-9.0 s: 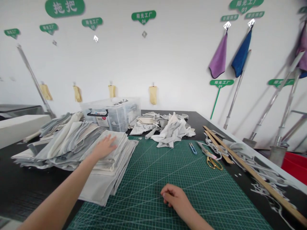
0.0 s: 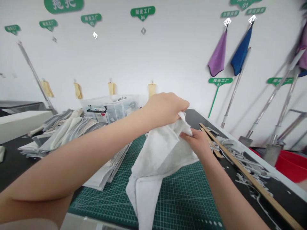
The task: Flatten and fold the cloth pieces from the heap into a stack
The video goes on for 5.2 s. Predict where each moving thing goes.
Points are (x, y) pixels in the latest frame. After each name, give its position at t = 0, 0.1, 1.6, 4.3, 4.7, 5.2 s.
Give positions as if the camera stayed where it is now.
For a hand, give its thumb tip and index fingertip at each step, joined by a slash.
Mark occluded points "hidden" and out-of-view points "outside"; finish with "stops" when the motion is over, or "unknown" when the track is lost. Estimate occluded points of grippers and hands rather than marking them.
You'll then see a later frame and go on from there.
large white cloth: (158, 157) (161, 156) (162, 103) (148, 171) (144, 176) (148, 190)
left hand: (180, 115)/(180, 112) (176, 118)/(175, 114) (115, 84)/(115, 81) (154, 200)/(155, 199) unknown
right hand: (182, 133)/(182, 130) (187, 131)/(186, 132) (234, 74)/(244, 74) (174, 208)/(167, 186) (176, 204)/(165, 189) (200, 191)/(194, 185)

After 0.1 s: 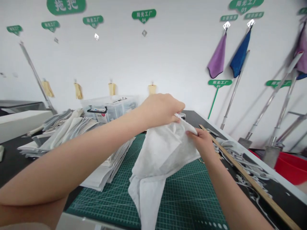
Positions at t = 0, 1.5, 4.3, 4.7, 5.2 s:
large white cloth: (161, 157) (162, 104) (148, 171) (144, 177) (148, 190)
left hand: (176, 118)/(175, 115) (116, 85)/(116, 82) (154, 200)/(154, 199) unknown
right hand: (187, 132)/(186, 133) (233, 77)/(242, 77) (173, 208)/(167, 186) (175, 204)/(165, 190) (200, 191)/(193, 185)

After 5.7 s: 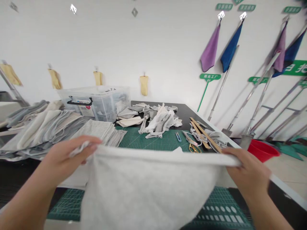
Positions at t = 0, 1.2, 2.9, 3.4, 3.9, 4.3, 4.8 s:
large white cloth: (149, 188) (124, 148) (150, 91) (155, 103) (159, 111) (157, 133) (156, 166)
left hand: (101, 143)/(105, 140) (156, 102)/(159, 105) (77, 45)/(77, 42) unknown
right hand: (224, 157)/(217, 151) (146, 130)/(143, 123) (225, 69)/(216, 71) unknown

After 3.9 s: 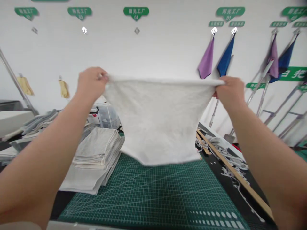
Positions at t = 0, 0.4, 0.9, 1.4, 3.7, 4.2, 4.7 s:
large white cloth: (159, 119) (158, 139) (157, 171) (155, 169) (157, 166) (156, 169) (156, 170)
right hand: (216, 91)/(210, 92) (216, 149)/(208, 148) (213, 215)/(202, 202) (201, 203)/(197, 195) (166, 207)/(157, 201) (178, 202)/(181, 202) (178, 209)/(179, 206)

